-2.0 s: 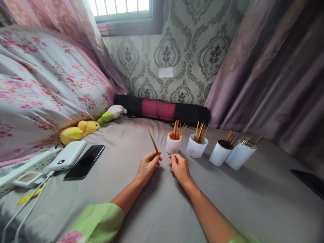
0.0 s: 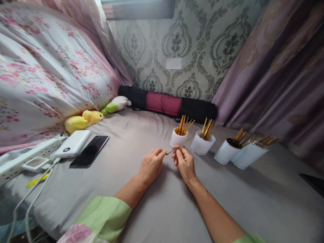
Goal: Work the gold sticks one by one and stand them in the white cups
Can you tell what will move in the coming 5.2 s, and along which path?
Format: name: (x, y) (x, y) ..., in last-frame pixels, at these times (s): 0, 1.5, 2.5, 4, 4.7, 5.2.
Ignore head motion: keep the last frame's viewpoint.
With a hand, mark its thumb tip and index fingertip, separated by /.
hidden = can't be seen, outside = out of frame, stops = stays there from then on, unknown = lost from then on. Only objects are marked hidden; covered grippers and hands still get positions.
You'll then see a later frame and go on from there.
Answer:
thin gold stick: (179, 145) (184, 147) (184, 147) (183, 150) (184, 148) (183, 147)
left hand: (162, 157)/(168, 154) (165, 155)/(168, 155) (166, 156)/(169, 154) (169, 159)/(172, 157) stops
right hand: (177, 149)/(173, 148) (176, 149)/(174, 149) (178, 149)/(176, 149) (198, 137)/(194, 141) (204, 133)/(201, 136) (202, 130)/(200, 135)

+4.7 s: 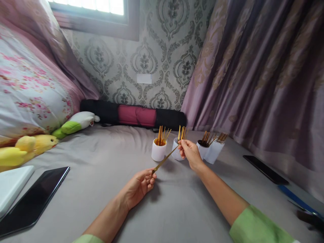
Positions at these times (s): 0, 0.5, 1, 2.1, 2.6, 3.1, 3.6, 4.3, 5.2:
thin gold stick: (166, 158) (165, 157) (169, 150) (173, 129) (166, 134) (163, 136) (162, 138) (163, 137) (166, 136)
right hand: (181, 139)/(179, 143) (179, 138)/(177, 142) (183, 130)/(183, 135) (185, 114)/(183, 117) (171, 118)/(170, 121) (166, 123)/(163, 126) (164, 127)/(162, 132) (167, 127)/(166, 128) (174, 129)/(173, 131)

